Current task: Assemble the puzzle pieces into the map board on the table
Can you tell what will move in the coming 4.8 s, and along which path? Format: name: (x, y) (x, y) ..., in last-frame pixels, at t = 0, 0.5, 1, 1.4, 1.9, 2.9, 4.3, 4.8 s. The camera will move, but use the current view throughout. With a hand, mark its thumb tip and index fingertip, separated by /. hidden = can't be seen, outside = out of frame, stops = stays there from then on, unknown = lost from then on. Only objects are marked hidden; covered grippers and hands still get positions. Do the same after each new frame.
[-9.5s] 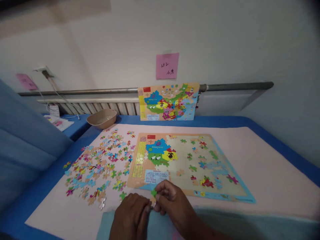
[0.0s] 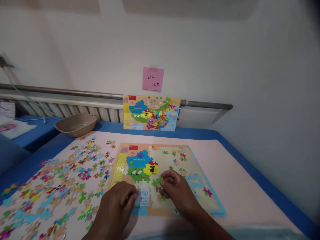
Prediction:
green puzzle piece: (158, 181) (149, 195) (145, 200) (144, 201) (145, 201) (141, 192) (140, 182) (140, 181)
left hand: (134, 191)/(135, 198) (130, 201)/(131, 203) (131, 210)/(139, 203) (133, 207)/(139, 204) (136, 206)/(140, 203) (130, 195)/(136, 191) (125, 185)/(129, 189) (122, 191)/(122, 199)
right hand: (159, 181)/(162, 178) (149, 195)/(153, 192) (146, 199)/(150, 196) (146, 199)/(149, 195) (149, 200)/(150, 193) (151, 190)/(151, 186) (154, 192)/(148, 192) (156, 191)/(145, 186)

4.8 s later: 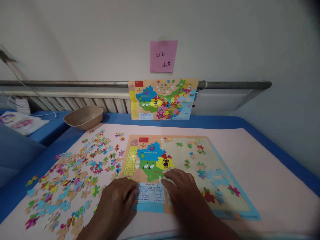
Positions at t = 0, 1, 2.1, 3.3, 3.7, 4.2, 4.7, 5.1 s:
left hand: (135, 188)/(135, 195) (136, 188)/(137, 195) (144, 188)/(149, 188) (145, 185)/(149, 187) (146, 185)/(149, 188) (144, 185)/(148, 188) (144, 186)/(149, 187) (132, 183)/(137, 187)
right hand: (171, 187)/(159, 182) (171, 190)/(154, 180) (167, 191)/(153, 181) (167, 192)/(154, 180) (161, 187)/(155, 179) (164, 184)/(156, 182) (166, 181)/(158, 181) (181, 174)/(175, 175)

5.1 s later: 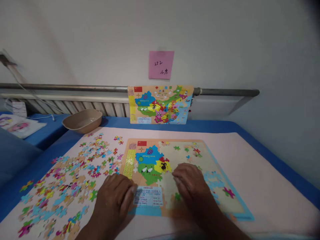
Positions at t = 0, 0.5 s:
right hand: (178, 176)/(173, 177) (193, 177)/(190, 183)

